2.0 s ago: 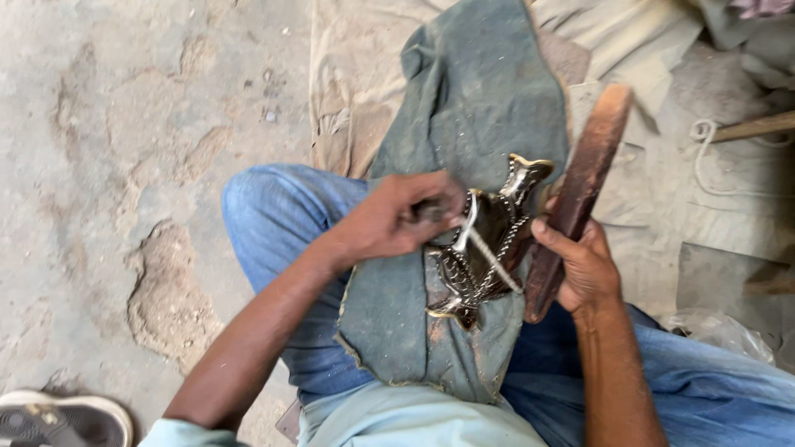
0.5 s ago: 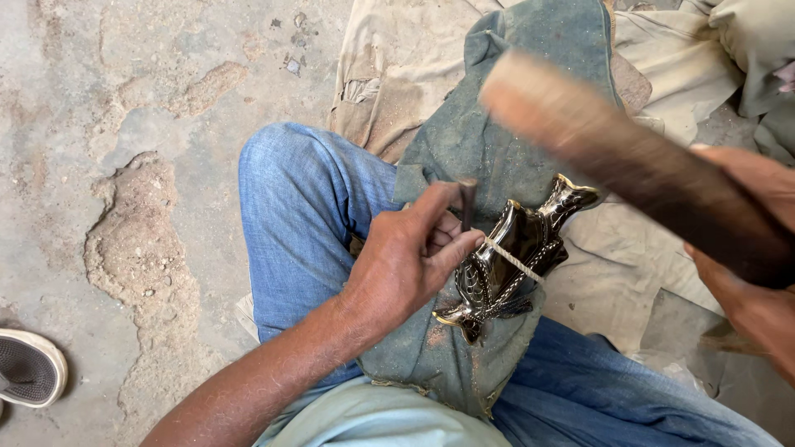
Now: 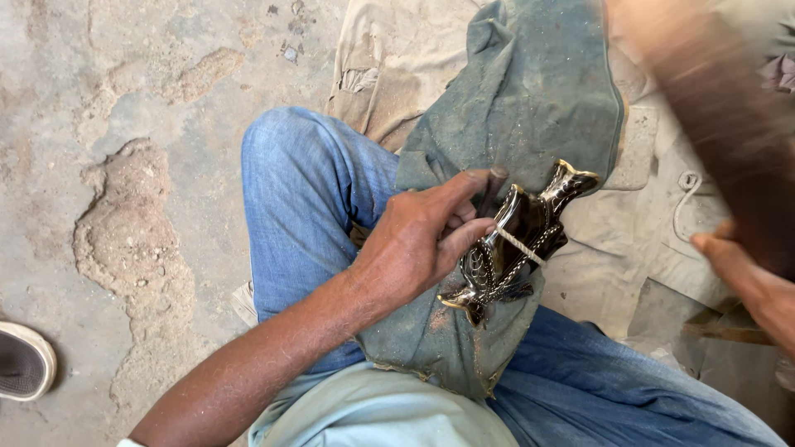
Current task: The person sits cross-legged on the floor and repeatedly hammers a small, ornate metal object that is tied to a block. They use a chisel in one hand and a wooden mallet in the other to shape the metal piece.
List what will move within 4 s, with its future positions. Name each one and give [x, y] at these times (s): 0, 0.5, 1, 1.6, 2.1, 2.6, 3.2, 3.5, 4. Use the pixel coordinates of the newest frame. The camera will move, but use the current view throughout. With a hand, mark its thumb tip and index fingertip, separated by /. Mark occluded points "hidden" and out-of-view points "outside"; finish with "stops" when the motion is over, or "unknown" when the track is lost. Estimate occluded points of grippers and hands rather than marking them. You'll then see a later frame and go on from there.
wooden mallet stick: [727, 130] [760, 131] [783, 165] outside outside outside [691, 242] [653, 254] [645, 246]
small metal chisel: [491, 192] [494, 200] [498, 210] [502, 222] [485, 222] [487, 223] [487, 218] hidden hidden
left hand: [489, 230]/[490, 181] [490, 232]/[496, 185] [490, 244]/[502, 198] [494, 251]/[506, 214] [489, 249]/[494, 204] [487, 249]/[491, 208] [487, 248]/[493, 211] [481, 254]/[491, 219] [484, 254]/[490, 213]
right hand: [685, 244]/[681, 206] [709, 266]/[710, 221] [718, 320]/[710, 289] [743, 290]/[778, 274] outside [781, 320]/[768, 263] [738, 318]/[710, 259] [760, 327]/[732, 251] [741, 304]/[731, 249]

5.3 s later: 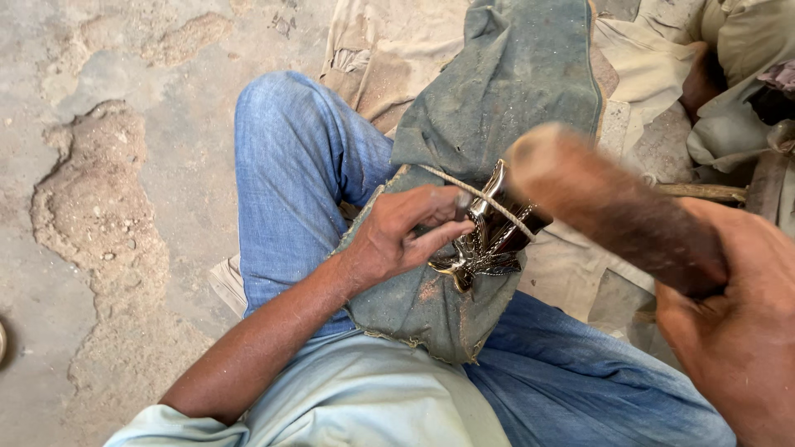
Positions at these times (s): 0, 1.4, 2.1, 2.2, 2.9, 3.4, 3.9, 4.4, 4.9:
wooden mallet stick: [627, 214] [563, 238] [552, 248] [550, 256] [524, 273] [547, 298] [561, 284] [593, 301] [565, 274]
small metal chisel: [460, 205] hidden hidden hidden hidden [440, 241] [447, 248] [454, 257] [464, 246]
left hand: [467, 235]/[464, 208] [445, 240]/[448, 217] [447, 245]/[445, 224] [442, 250]/[441, 232] [448, 246]/[445, 233] [458, 254]/[455, 228] [457, 273]/[462, 236] [446, 261]/[459, 239] [471, 258]/[483, 237]
right hand: [664, 268]/[677, 207] [656, 299]/[652, 226] [642, 295]/[632, 239] [645, 296]/[635, 241] [616, 318]/[622, 255] [624, 318]/[636, 270] [638, 325]/[644, 271] [631, 316]/[650, 269] [633, 320]/[639, 279]

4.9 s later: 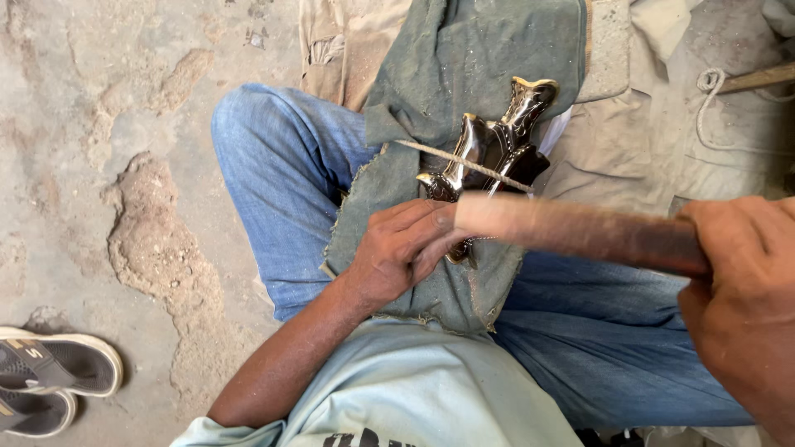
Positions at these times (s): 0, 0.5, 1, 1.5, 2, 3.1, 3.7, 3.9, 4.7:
wooden mallet stick: [590, 232] [676, 194] [715, 158] [683, 173] [702, 153] [668, 113] [633, 135] [615, 178] [624, 138]
small metal chisel: [454, 229] [460, 216] [413, 132] [454, 145] [444, 134] [469, 152] [469, 153] [467, 151] [463, 148]
left hand: [463, 241]/[464, 217] [464, 238]/[459, 207] [433, 169]/[424, 130] [450, 185]/[457, 141] [447, 172]/[451, 133] [463, 192]/[468, 154] [465, 187]/[470, 144] [466, 188]/[468, 148] [462, 188]/[469, 138]
right hand: [694, 272]/[686, 220] [675, 238]/[666, 216] [629, 232]/[649, 194] [616, 234]/[635, 201] [646, 185]/[666, 144] [651, 230]/[643, 205] [648, 220]/[660, 225] [650, 211]/[657, 216] [647, 193]/[646, 176]

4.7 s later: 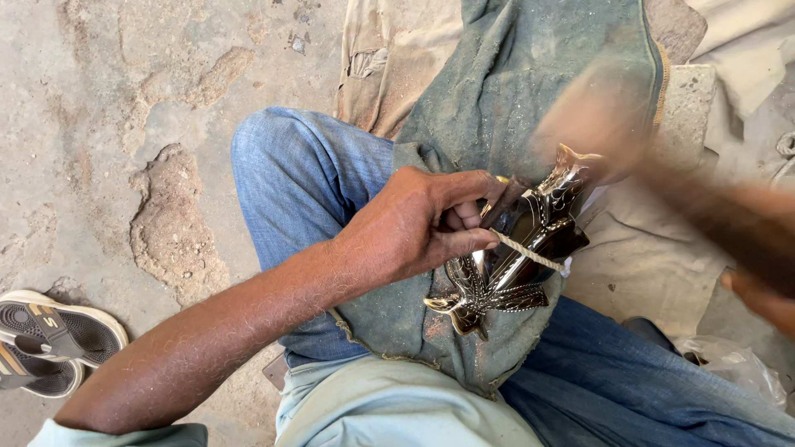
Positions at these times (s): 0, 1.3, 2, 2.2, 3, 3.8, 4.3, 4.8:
wooden mallet stick: [689, 192] [684, 184] [790, 273] [673, 213] [773, 150] [784, 128] [724, 200] [756, 188]
left hand: [492, 247]/[510, 194] [491, 239]/[501, 190] [493, 234]/[506, 184] [493, 239]/[496, 199] [492, 232]/[494, 198] [500, 237]/[508, 202] [499, 252]/[516, 203] [494, 250]/[507, 206]
right hand: [704, 260]/[708, 238] [716, 255]/[701, 253] [698, 240]/[710, 237] [697, 243]/[708, 229] [693, 238]/[694, 180] [721, 260]/[737, 238] [721, 305]/[735, 279] [724, 298]/[739, 290]

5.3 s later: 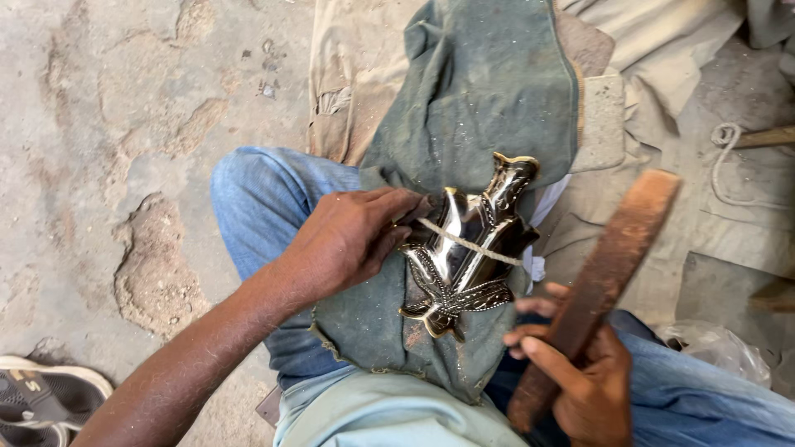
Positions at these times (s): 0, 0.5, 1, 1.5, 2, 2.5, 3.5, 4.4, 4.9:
wooden mallet stick: [596, 296] [563, 292] [723, 292] [705, 304] [736, 304] [673, 271] outside outside outside
small metal chisel: [417, 210] [444, 228] [614, 156] [615, 187] [616, 186] [623, 184] [620, 187] [605, 184] [553, 133]
left hand: [405, 234]/[419, 205] [428, 242]/[454, 217] [605, 170]/[657, 136] [584, 162]/[638, 165] [601, 170]/[644, 162] [596, 168]/[656, 161] [599, 175]/[670, 176] [565, 189]/[637, 172] [540, 164]/[564, 114]
right hand: [532, 341]/[550, 287] [512, 330]/[524, 282] [632, 355]/[683, 309] [594, 335]/[646, 316] [630, 316]/[673, 306] [615, 313]/[648, 307] [685, 312]/[705, 325] [743, 322]/[753, 333] [700, 320]/[736, 280]

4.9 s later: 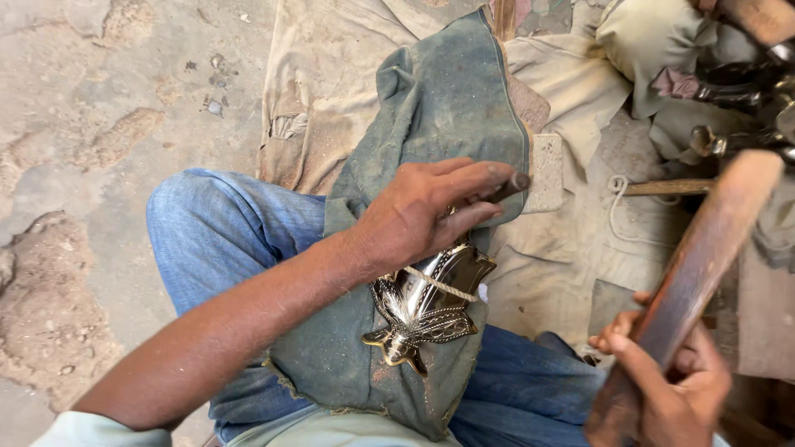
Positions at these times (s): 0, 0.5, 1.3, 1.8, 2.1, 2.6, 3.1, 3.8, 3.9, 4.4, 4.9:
wooden mallet stick: [683, 296] [613, 269] [641, 236] [661, 216] [583, 228] [623, 201] [635, 194] [581, 208] [637, 168] [585, 216] [638, 172]
small metal chisel: [504, 190] [474, 203] [489, 194] [487, 193] [487, 192] [487, 190] [493, 190] [487, 193] [486, 194] [488, 203] [490, 202]
left hand: [494, 215]/[513, 175] [480, 215]/[481, 188] [486, 212]/[494, 180] [481, 216]/[489, 184] [483, 215]/[491, 179] [488, 213]/[491, 173] [488, 215]/[498, 180] [486, 215]/[487, 182] [487, 218]/[491, 181] [490, 221]/[492, 192] [488, 226]/[500, 190]
right hand: [616, 338]/[638, 304] [669, 301]/[675, 278] [655, 290]/[678, 250] [652, 282]/[683, 247] [651, 278]/[659, 239] [644, 274]/[659, 231] [641, 264]/[648, 214] [657, 276]/[635, 226] [645, 251]/[656, 199] [645, 264]/[634, 218] [661, 262]/[656, 228]

